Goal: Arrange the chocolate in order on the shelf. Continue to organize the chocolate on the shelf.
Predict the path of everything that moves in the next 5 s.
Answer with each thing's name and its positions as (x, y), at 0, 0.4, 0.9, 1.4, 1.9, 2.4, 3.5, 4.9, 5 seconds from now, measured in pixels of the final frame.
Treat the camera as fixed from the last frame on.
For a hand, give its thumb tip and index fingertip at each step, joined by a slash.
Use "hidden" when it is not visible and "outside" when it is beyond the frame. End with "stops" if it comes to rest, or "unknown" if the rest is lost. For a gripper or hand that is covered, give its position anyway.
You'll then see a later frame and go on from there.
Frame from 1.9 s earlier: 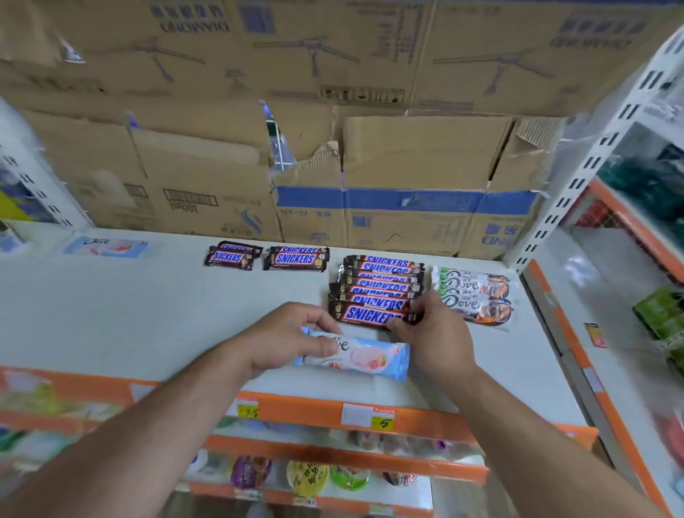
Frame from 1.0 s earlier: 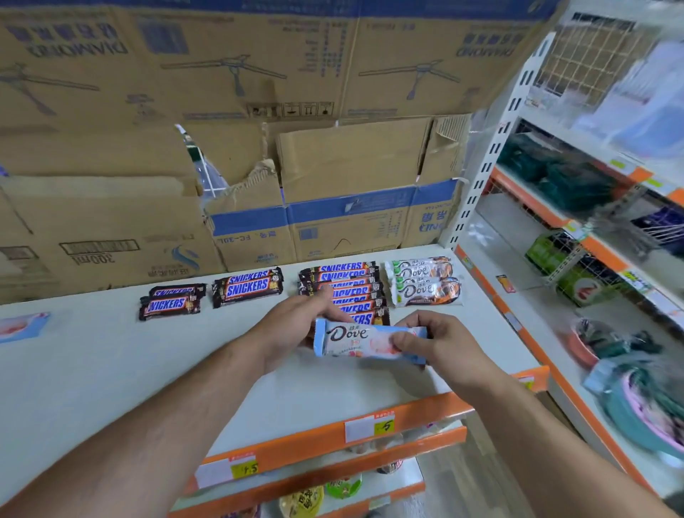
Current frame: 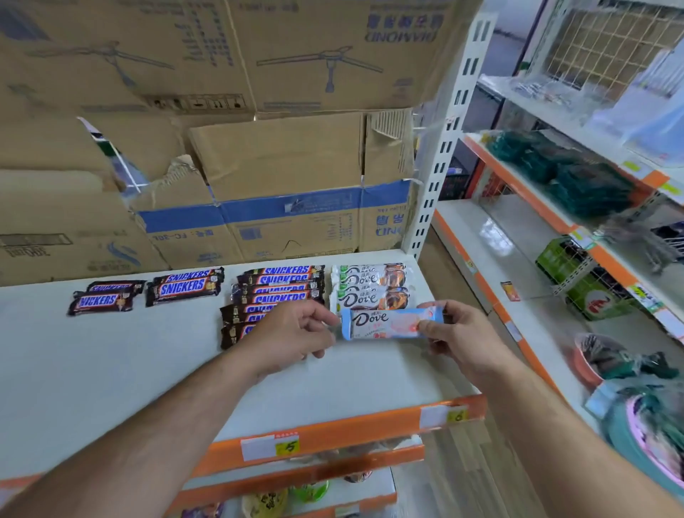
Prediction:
light blue Dove bar: (391, 324) (341, 328) (182, 352) outside outside outside outside stops
left hand: (331, 340)/(336, 327) (279, 352)/(282, 346) (64, 411)/(75, 382) outside outside outside outside outside outside
right hand: (419, 328)/(417, 316) (367, 329)/(365, 319) (202, 357)/(200, 343) outside outside outside outside outside outside

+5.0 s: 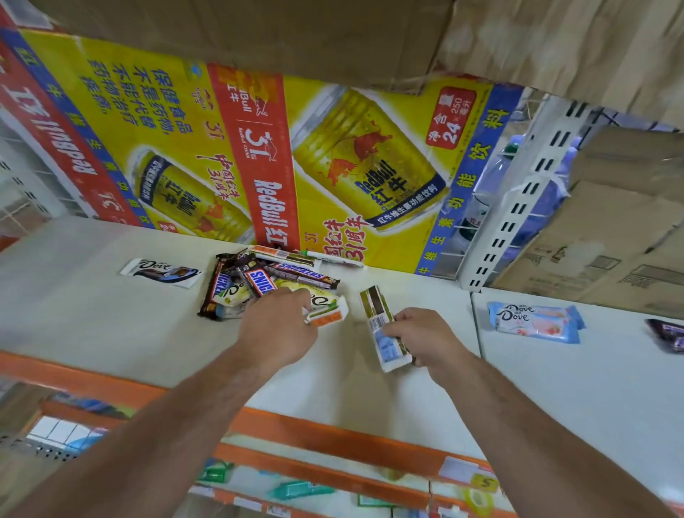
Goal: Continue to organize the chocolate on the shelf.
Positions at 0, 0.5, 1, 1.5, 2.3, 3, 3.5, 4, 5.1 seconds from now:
white and orange Dove bar: (326, 312) (373, 275) (404, 328) (382, 326) (431, 347) outside outside outside outside
white and blue Dove bar: (385, 328) (430, 331) (469, 343) (436, 329) (491, 367) outside outside outside outside
left hand: (313, 318)/(308, 309) (362, 278)/(355, 283) (393, 315)/(405, 320) (381, 306)/(401, 323) (419, 348)/(422, 337) outside outside outside outside
right hand: (387, 333)/(390, 335) (440, 349)/(437, 341) (457, 331)/(439, 335) (435, 349)/(428, 344) (496, 373)/(495, 376) outside outside outside outside

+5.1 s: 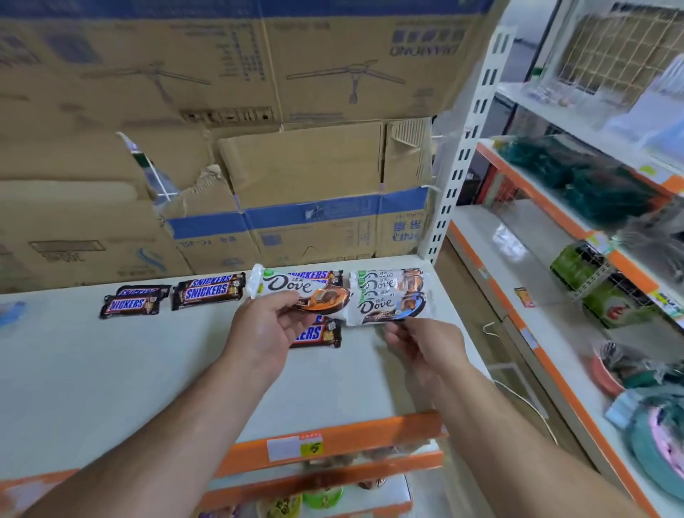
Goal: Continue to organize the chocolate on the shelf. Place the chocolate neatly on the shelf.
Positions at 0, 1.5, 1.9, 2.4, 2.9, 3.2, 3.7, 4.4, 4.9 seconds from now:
white and orange Dove bar: (301, 290) (388, 323) (384, 325) (392, 323) stops
left hand: (299, 298)/(301, 292) (345, 329)/(346, 315) (323, 347)/(324, 327) (163, 419)/(172, 380) outside outside outside outside outside
right hand: (401, 327)/(393, 322) (417, 316)/(432, 319) (394, 321)/(399, 307) (218, 415)/(215, 386) outside outside outside outside outside

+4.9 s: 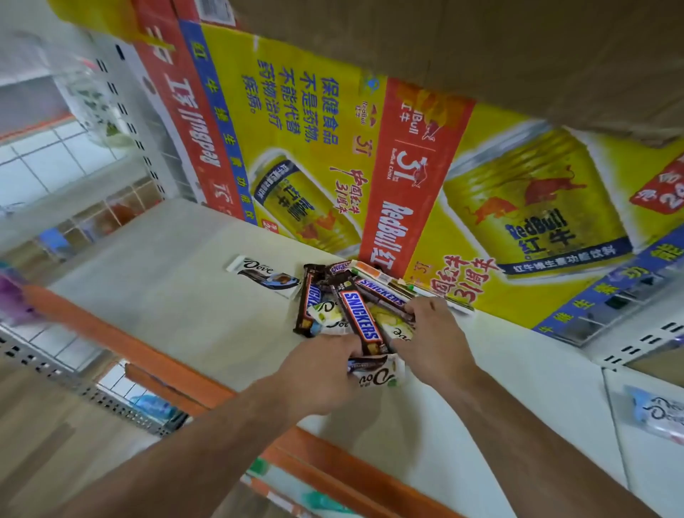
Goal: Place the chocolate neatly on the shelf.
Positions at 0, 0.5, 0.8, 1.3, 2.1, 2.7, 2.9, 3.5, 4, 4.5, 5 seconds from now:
white and blue Dove bar: (372, 372) (403, 386) (446, 424) (517, 477) (624, 499) outside outside outside (630, 457) (475, 366) (489, 373)
yellow Dove bar: (395, 328) (457, 370) (527, 390) (606, 455) outside outside outside outside outside (553, 366) (550, 360)
left hand: (353, 372)/(361, 359) (388, 390)/(389, 380) (449, 427)/(447, 415) (522, 476)/(522, 468) (644, 505)/(638, 489) outside outside outside (642, 460)/(638, 448) (476, 363)/(475, 357) (485, 372)/(487, 365)
right hand: (388, 340)/(405, 310) (448, 372)/(445, 352) (529, 397)/(510, 382) (611, 463)/(584, 433) outside outside outside outside outside (565, 377)/(576, 384) (563, 384)/(564, 384)

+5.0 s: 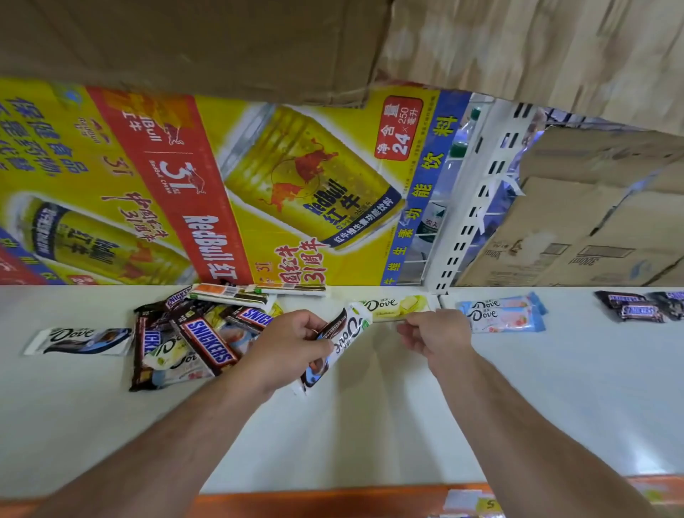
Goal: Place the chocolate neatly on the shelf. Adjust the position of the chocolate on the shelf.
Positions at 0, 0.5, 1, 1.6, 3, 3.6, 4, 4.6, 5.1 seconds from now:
white and blue Dove bar: (333, 345) (393, 351) (474, 387) (532, 362) outside outside outside outside outside
left hand: (329, 346)/(329, 339) (397, 352)/(401, 341) (488, 383)/(485, 373) (530, 370)/(531, 366) outside outside outside outside outside
right hand: (407, 323)/(410, 322) (445, 325)/(445, 334) (529, 353)/(525, 354) (587, 396)/(598, 392) outside outside outside outside outside

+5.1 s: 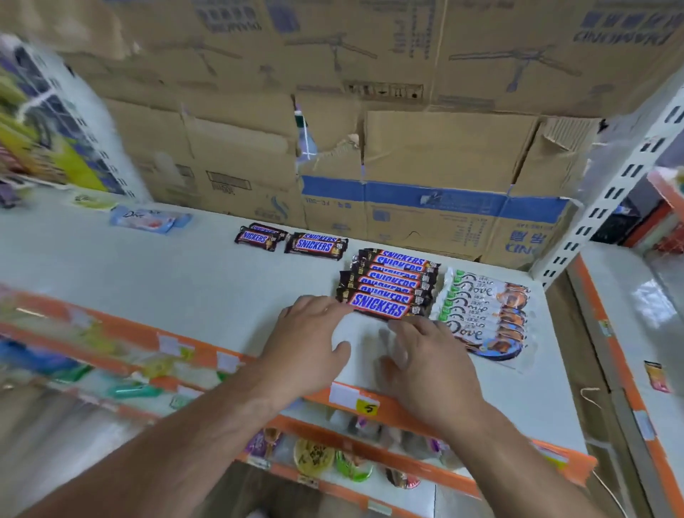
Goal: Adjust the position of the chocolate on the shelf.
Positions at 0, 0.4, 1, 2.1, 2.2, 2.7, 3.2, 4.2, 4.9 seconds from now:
left hand: (347, 336)/(353, 300) (202, 328)/(208, 287) outside outside outside outside outside outside outside
right hand: (386, 364)/(391, 339) (229, 340)/(239, 300) outside/(9, 261) outside outside outside outside outside outside

